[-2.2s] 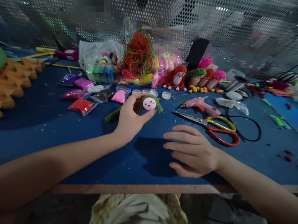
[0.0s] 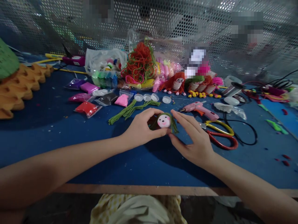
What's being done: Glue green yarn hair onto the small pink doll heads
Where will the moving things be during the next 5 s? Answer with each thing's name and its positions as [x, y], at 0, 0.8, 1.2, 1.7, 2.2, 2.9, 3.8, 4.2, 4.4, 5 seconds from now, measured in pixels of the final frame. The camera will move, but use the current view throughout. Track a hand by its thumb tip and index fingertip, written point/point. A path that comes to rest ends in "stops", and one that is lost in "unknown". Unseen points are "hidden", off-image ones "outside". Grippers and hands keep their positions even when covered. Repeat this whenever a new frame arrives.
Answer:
pink doll head with green yarn hair: [164, 121] [165, 125] [165, 126] [167, 128] [164, 123] [151, 107] [157, 111] [160, 115] stops
pink hot glue gun: [199, 108] [199, 108] [199, 108] [199, 108] [199, 108] [197, 107] [222, 92] [214, 105] [211, 105] [211, 104]
left hand: [171, 131]/[165, 117] [172, 138]/[169, 121] [172, 142]/[170, 122] [173, 143]/[171, 125] [172, 134]/[167, 120] [158, 111]/[153, 104] [165, 119]/[155, 107] [170, 125]/[158, 113] stops
right hand: [172, 134]/[171, 113] [176, 134]/[170, 117] [173, 134]/[169, 117] [176, 131]/[170, 125] [177, 127]/[175, 124] [197, 113]/[204, 117] [211, 101]/[222, 94] [196, 113]/[209, 108] [197, 114]/[209, 104] [200, 112]/[208, 106]

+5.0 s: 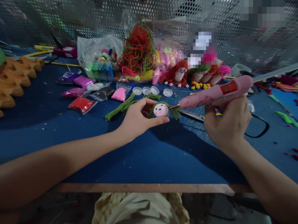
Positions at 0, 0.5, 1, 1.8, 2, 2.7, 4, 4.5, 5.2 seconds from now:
pink doll head with green yarn hair: [161, 110] [160, 109] [151, 100] [164, 114] [164, 115] [163, 113] [165, 113] stops
pink hot glue gun: [218, 95] [216, 95] [219, 93] [203, 100] stops
left hand: [171, 120]/[159, 107] [170, 119]/[158, 106] [159, 108]/[149, 96] [170, 126]/[160, 104] [171, 127]/[161, 106] [171, 124]/[158, 105] [172, 124]/[165, 103] stops
right hand: [205, 105]/[214, 97] [205, 105]/[214, 96] [203, 104]/[214, 99] [178, 121]/[179, 114] [178, 119]/[178, 118] [202, 120]/[184, 121] [206, 125]/[180, 121] [204, 139]/[183, 129] [203, 148]/[180, 132]

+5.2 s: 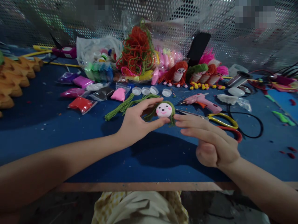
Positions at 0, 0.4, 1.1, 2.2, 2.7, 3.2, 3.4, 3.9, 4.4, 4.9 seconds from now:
pink doll head with green yarn hair: [164, 110] [164, 110] [169, 117] [172, 123] [174, 121] [172, 117] [171, 123] [171, 121] [172, 124] [172, 126]
left hand: [171, 123]/[164, 101] [169, 122]/[165, 100] [171, 131]/[171, 103] [173, 135]/[175, 112] [172, 138]/[173, 107] [166, 115]/[164, 117] [167, 118]/[162, 121] [167, 119]/[165, 122] [168, 125]/[166, 128] [170, 127]/[166, 132]
right hand: [200, 146]/[178, 131] [198, 137]/[185, 127] [174, 122]/[172, 118] [178, 116]/[173, 124] [184, 117]/[177, 122] [188, 110]/[175, 115] [190, 113]/[174, 116] [178, 118]/[177, 106] [181, 112]/[177, 114] [177, 114]/[175, 120]

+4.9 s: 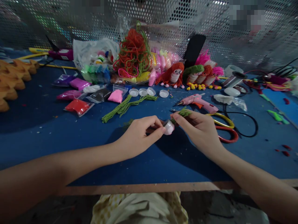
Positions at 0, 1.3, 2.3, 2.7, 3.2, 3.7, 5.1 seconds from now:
pink doll head with green yarn hair: [169, 127] [156, 109] [161, 117] [161, 116] [163, 119] stops
pink hot glue gun: [196, 101] [195, 100] [211, 87] [203, 90] [222, 93] [209, 99] [211, 98]
left hand: [167, 128]/[163, 133] [157, 111]/[153, 108] [165, 118]/[155, 107] [163, 119]/[159, 111] [165, 125]/[167, 107] [167, 129]/[168, 110] [166, 128]/[167, 110]
right hand: [174, 115]/[172, 121] [195, 106]/[200, 108] [203, 98]/[210, 94] [196, 100]/[209, 100] [199, 103]/[217, 86] [198, 107]/[203, 97] [206, 106]/[206, 108]

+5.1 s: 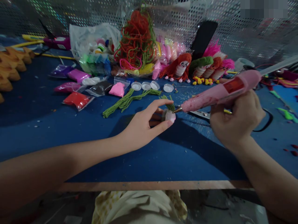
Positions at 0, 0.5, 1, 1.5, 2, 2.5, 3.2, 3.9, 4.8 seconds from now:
pink doll head with green yarn hair: [169, 116] [170, 116] [170, 116] [169, 117] [166, 108] [167, 108] [175, 118] [178, 127] [177, 128]
pink hot glue gun: [223, 92] [223, 92] [223, 95] [235, 101] [211, 85] [203, 93] [208, 96] stops
left hand: [172, 124]/[173, 105] [172, 123]/[173, 104] [174, 124]/[172, 104] [173, 125]/[170, 103] [166, 114]/[162, 94] [166, 117]/[171, 99] [173, 118]/[182, 114] [172, 121]/[175, 128] [175, 118]/[176, 129]
right hand: [216, 101]/[216, 104] [218, 100]/[219, 103] [218, 102]/[217, 92] [208, 104]/[244, 73] [207, 96]/[219, 97] [203, 99]/[207, 102] [176, 144]/[179, 106] [172, 144]/[178, 110] [170, 143]/[181, 101]

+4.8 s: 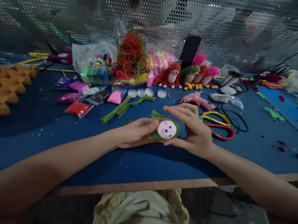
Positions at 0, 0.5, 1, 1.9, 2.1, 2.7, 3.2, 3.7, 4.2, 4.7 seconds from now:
pink doll head with green yarn hair: [167, 129] [168, 127] [159, 108] [157, 119] [157, 121] [159, 119] [152, 107] [140, 92] [152, 105] [153, 109]
left hand: [163, 121]/[167, 131] [163, 122]/[168, 127] [154, 109]/[158, 104] [148, 117]/[149, 117] [150, 118]/[151, 118] [152, 119]/[153, 116] [150, 114]/[149, 105] [139, 100]/[138, 96] [151, 114]/[147, 111] [144, 107]/[148, 109]
right hand: [162, 144]/[168, 106] [161, 143]/[158, 113] [170, 117]/[157, 94] [152, 134]/[151, 108] [150, 137]/[149, 111] [152, 142]/[152, 102] [161, 110]/[152, 113] [190, 116]/[184, 125] [158, 115]/[155, 113] [158, 116]/[155, 115]

